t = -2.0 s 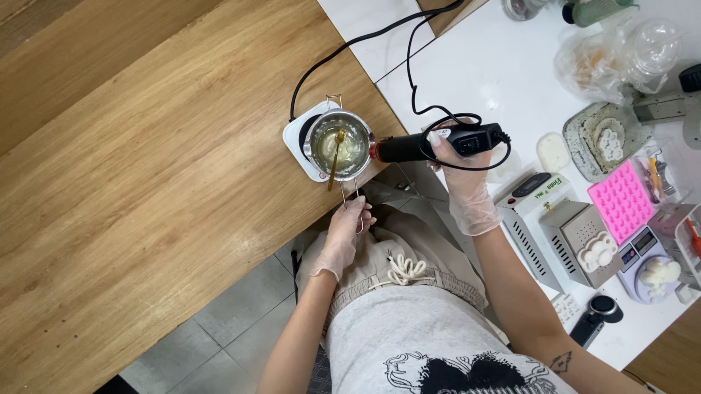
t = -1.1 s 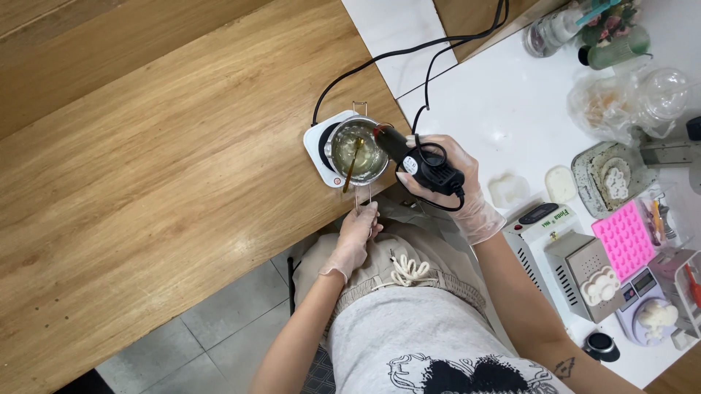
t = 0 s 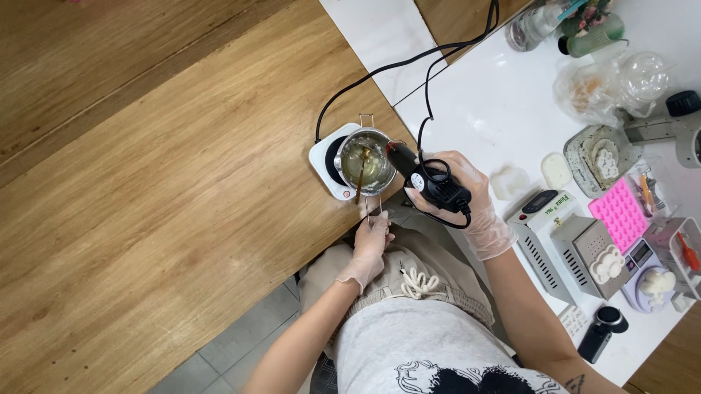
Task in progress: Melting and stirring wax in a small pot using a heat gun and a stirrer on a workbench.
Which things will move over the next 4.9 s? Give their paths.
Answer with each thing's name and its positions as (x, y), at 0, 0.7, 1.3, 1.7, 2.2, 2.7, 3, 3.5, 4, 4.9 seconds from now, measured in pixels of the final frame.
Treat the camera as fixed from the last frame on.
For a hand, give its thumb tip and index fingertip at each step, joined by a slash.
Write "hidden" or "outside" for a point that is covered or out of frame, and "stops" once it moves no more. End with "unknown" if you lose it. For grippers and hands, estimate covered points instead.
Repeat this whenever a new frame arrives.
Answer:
black heat gun with red nozzle: (426, 177) (426, 180) (423, 169) (420, 164) (427, 164) (422, 162) (427, 158) stops
right hand: (410, 188)/(425, 167) (409, 188)/(425, 169) (404, 175)/(424, 159) (406, 166)/(426, 154) (409, 163)/(428, 155) (409, 166)/(433, 156) (414, 161)/(435, 151) (417, 163)/(436, 156) (420, 160)/(439, 154) (425, 162)/(442, 156)

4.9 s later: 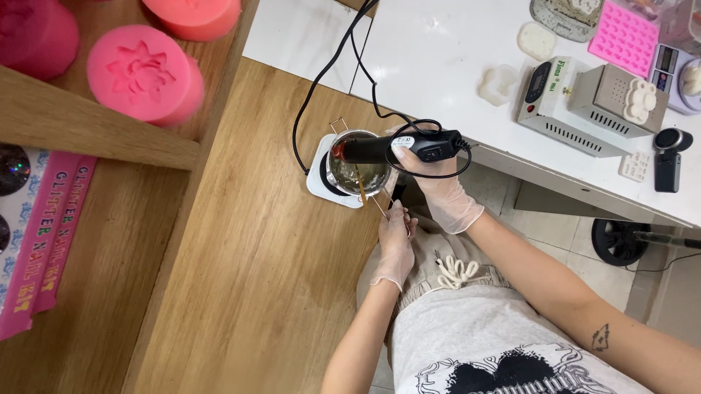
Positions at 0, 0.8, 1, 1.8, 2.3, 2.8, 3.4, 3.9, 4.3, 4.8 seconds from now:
black heat gun with red nozzle: (399, 148) (397, 144) (399, 142) (404, 147) (413, 146) (423, 142) (405, 150) (406, 146) (416, 152) (423, 150)
small steel pot with wire handle: (358, 164) (361, 163) (362, 162) (389, 171) (431, 179) (478, 187) stops
gold stirring spoon: (359, 181) (359, 181) (359, 181) (359, 181) (359, 181) (354, 212) (337, 204) (340, 188) (372, 194) (372, 194)
left hand: (396, 201)/(401, 212) (398, 200)/(404, 210) (397, 200)/(402, 210) (378, 222)/(374, 228) (364, 236)/(374, 238) (354, 240)/(352, 246) (321, 212)/(322, 226) (318, 193)/(318, 200) (351, 225)/(355, 231) (412, 260)/(383, 262)
right hand: (396, 151)/(408, 135) (386, 152)/(399, 134) (388, 150)/(401, 132) (398, 138)/(408, 125) (407, 137)/(416, 136) (420, 126)/(429, 131) (392, 141)/(406, 145) (386, 136)/(399, 139) (399, 142)/(412, 143) (404, 143)/(419, 142)

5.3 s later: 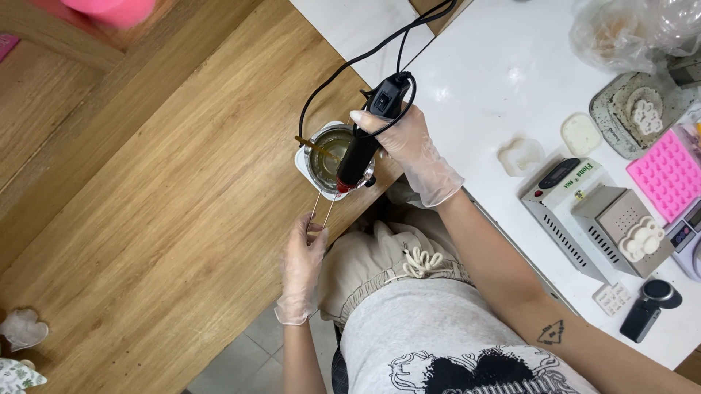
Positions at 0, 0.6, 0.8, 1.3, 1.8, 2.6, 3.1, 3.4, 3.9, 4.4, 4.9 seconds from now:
small steel pot with wire handle: (337, 160) (343, 162) (343, 162) (351, 159) (354, 159) (349, 151) (345, 152) (345, 151) (344, 148) stops
left hand: (328, 233)/(316, 215) (329, 234)/(317, 215) (329, 236)/(315, 218) (328, 232)/(312, 219) (331, 234)/(319, 227) (326, 233)/(307, 224) (326, 234)/(306, 226) (326, 234)/(306, 225) (326, 232)/(306, 225) (320, 229)/(300, 222) (323, 229)/(304, 219)
right hand: (352, 115)/(370, 122) (360, 112)/(375, 125) (367, 106)/(379, 120) (365, 109)/(378, 121) (363, 116)/(374, 125) (363, 114)/(375, 124) (359, 118)/(370, 125) (359, 119)/(368, 125) (364, 117)/(373, 124) (368, 113)/(380, 120) (370, 112)/(382, 119)

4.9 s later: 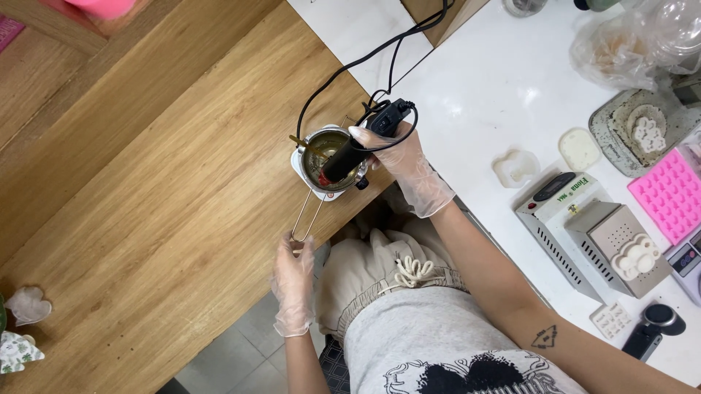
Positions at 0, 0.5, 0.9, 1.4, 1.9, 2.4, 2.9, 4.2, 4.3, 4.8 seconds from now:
black heat gun with red nozzle: (364, 142) (368, 139) (371, 132) (398, 122) (436, 117) (422, 80) (394, 54) (421, 74) stops
small steel pot with wire handle: (332, 160) (330, 158) (315, 154) (315, 154) (315, 154) (315, 154) (315, 154) (311, 174) stops
gold stirring spoon: (311, 148) (311, 148) (311, 148) (311, 148) (311, 148) (311, 148) (311, 148) (219, 192) (190, 187) (205, 193)
left hand: (311, 241)/(294, 231) (310, 240)/(291, 231) (289, 235)/(254, 224) (304, 222)/(273, 208) (300, 215)/(278, 204) (285, 228)/(263, 221) (290, 227)/(267, 217) (302, 228)/(297, 217) stops
right hand: (357, 131)/(369, 138) (357, 129)/(370, 136) (387, 104)/(379, 125) (434, 90)/(409, 102) (511, 86)/(472, 99) (472, 76)/(443, 80) (425, 70)/(412, 78) (322, 146)/(322, 155) (319, 143)/(317, 153) (321, 149)/(321, 168)

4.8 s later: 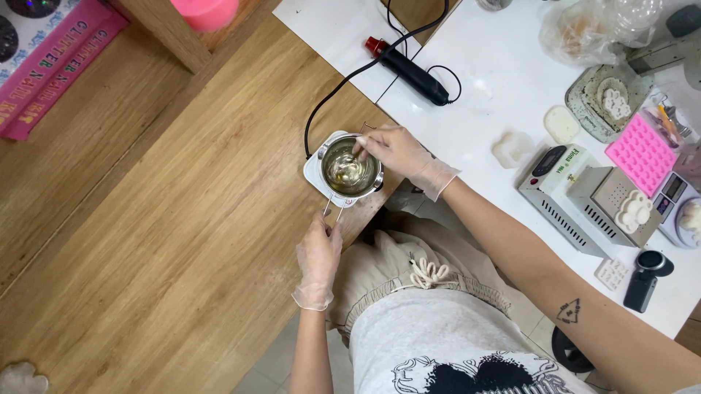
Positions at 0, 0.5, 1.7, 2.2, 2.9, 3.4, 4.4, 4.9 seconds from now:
small steel pot with wire handle: (350, 166) (351, 166) (352, 167) (355, 161) (361, 174) (374, 174) (381, 170) (379, 170)
gold stirring spoon: (355, 160) (359, 158) (362, 149) (359, 148) (360, 175) (372, 173) (385, 173) (388, 168)
left hand: (340, 225)/(331, 215) (341, 223)/(330, 214) (345, 224)/(333, 215) (346, 220)/(335, 212) (341, 233)/(330, 202) (350, 226)/(339, 197) (367, 225)/(356, 198) (366, 227)/(356, 198)
right hand: (360, 140)/(360, 160) (367, 136)/(364, 148) (366, 124)/(364, 134) (366, 132)/(374, 144) (372, 152)/(364, 168) (372, 149)/(369, 166) (388, 146)/(386, 159) (388, 147)/(391, 158)

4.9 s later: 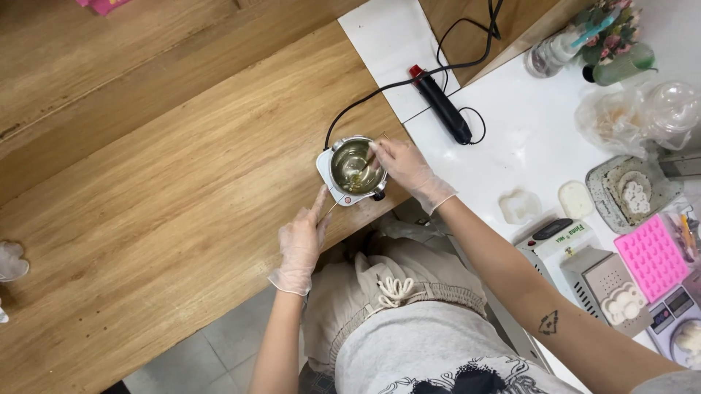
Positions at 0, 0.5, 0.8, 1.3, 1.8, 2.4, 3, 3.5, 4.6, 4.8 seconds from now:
right hand: (372, 149)/(372, 160) (375, 143)/(375, 152) (376, 137)/(378, 148) (372, 143)/(368, 159) (367, 140)/(365, 151) (372, 143)/(363, 155) (379, 135)/(373, 150) (375, 140)/(366, 149) (375, 145)/(365, 153) (371, 139)/(365, 153)

